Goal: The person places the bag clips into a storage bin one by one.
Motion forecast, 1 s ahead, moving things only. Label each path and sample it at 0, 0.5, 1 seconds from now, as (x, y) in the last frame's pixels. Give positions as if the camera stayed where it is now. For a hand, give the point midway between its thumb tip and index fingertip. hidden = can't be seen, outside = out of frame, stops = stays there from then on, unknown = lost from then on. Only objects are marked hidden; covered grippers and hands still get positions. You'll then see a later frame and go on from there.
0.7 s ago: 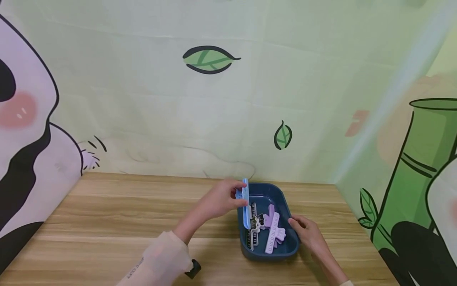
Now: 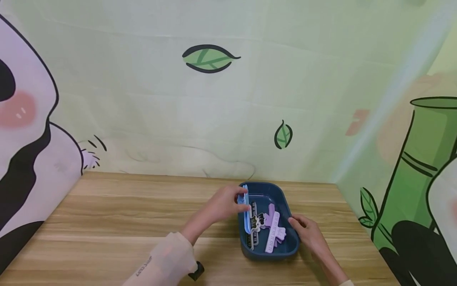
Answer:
blue bag clip: (246, 209) (245, 214) (247, 220)

